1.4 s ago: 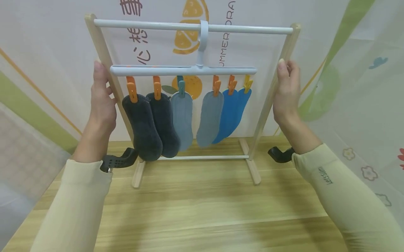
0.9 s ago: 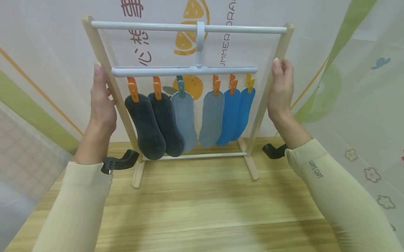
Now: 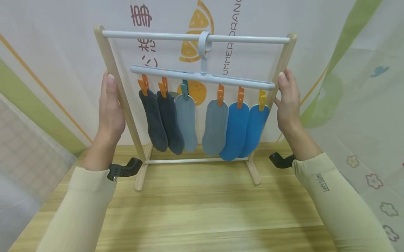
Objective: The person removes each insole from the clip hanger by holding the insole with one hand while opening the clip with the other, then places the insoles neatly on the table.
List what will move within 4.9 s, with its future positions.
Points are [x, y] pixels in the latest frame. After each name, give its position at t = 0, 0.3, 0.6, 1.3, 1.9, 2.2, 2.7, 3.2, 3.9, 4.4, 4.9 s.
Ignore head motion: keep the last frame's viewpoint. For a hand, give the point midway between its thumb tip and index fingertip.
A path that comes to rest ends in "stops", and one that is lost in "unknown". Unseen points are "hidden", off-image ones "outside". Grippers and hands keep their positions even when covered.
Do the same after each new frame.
bright blue insole: [254, 130] [257, 125] [257, 125] [257, 125] [257, 125] [257, 125] [257, 125] [257, 125] [261, 112] [259, 114] [261, 118]
bright blue insole: [235, 131] [241, 123] stops
left hand: [111, 70] [111, 74] [110, 75] [140, 115] [212, 162] [231, 165] [237, 155] [232, 145] [234, 140] [235, 137] [234, 142]
right hand: [280, 69] [282, 70] [289, 75] [277, 90] [269, 96] [269, 97] [268, 98] [267, 100] [267, 102] [268, 106] [268, 107]

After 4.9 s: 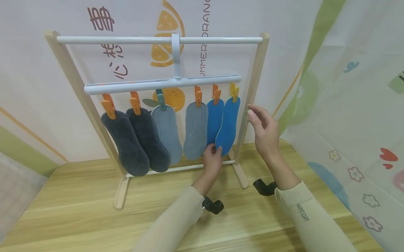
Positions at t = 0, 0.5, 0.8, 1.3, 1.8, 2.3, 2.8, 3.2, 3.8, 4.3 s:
bright blue insole: [229, 127] [227, 136] [229, 141] [238, 149] [234, 150] [231, 152] [232, 153] [239, 156] [247, 154] [247, 151]
left hand: [217, 146] [214, 156] [216, 163] [217, 169] [217, 172] [217, 172] [219, 173] [220, 173] [218, 174] [215, 175]
right hand: [246, 109] [246, 115] [252, 116] [254, 108] [246, 102] [240, 99] [237, 99] [237, 99] [237, 101] [236, 103]

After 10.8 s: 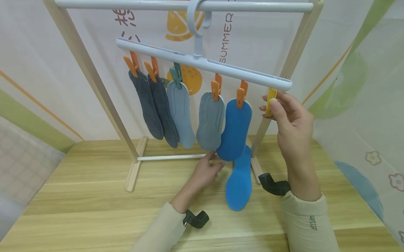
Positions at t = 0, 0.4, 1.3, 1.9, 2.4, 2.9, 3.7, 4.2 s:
bright blue insole: [235, 130] [238, 132] [238, 135] [240, 139] [239, 142] stops
left hand: [217, 156] [219, 157] [219, 162] [224, 167] [227, 175] [226, 180] stops

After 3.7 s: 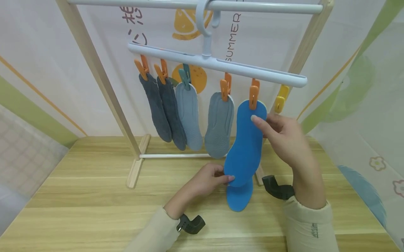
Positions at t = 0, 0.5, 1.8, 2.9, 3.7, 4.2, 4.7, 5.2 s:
bright blue insole: [246, 143] [246, 143] [242, 141] [241, 143] [241, 149] [234, 152] [232, 158] [228, 165]
left hand: [230, 180] [230, 180] [226, 177] [226, 176] [223, 181] [222, 181] [222, 184] [217, 187]
right hand: [251, 120] [252, 109] [249, 80] stops

